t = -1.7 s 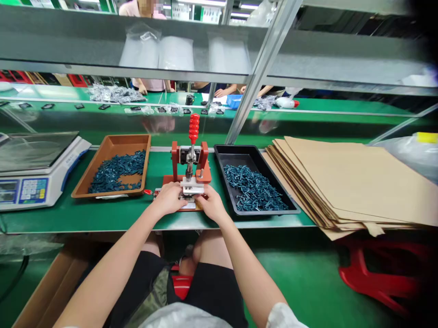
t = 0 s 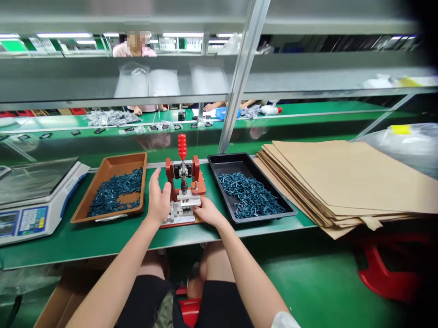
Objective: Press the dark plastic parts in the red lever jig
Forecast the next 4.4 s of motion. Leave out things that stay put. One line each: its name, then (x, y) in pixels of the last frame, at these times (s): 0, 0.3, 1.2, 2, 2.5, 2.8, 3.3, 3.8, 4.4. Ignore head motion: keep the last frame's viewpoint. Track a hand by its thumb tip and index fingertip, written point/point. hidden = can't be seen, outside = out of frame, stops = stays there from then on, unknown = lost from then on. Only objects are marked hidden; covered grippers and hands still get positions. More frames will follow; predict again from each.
large red press lever: (182, 146) (184, 160) (182, 146) stops
small red clamp handle: hidden hidden (161, 208) (147, 209) (147, 209) (147, 209) (147, 209) (147, 209) hidden
small dark plastic part: hidden hidden hidden hidden hidden (236, 201) (198, 209) (201, 207) (201, 207)
small dark plastic part: hidden hidden hidden hidden hidden hidden hidden (117, 187) (173, 200)
left hand: (167, 181)/(160, 167) (198, 161)/(195, 141) (167, 206)/(167, 199) (161, 249)/(152, 235) unknown
right hand: (191, 206)/(186, 202) (191, 207)/(186, 203) (191, 206)/(183, 200) (185, 233)/(179, 233) (234, 205)/(228, 202) (237, 200)/(236, 204) (201, 212)/(199, 210) (203, 207)/(203, 206) (203, 209)/(201, 208)

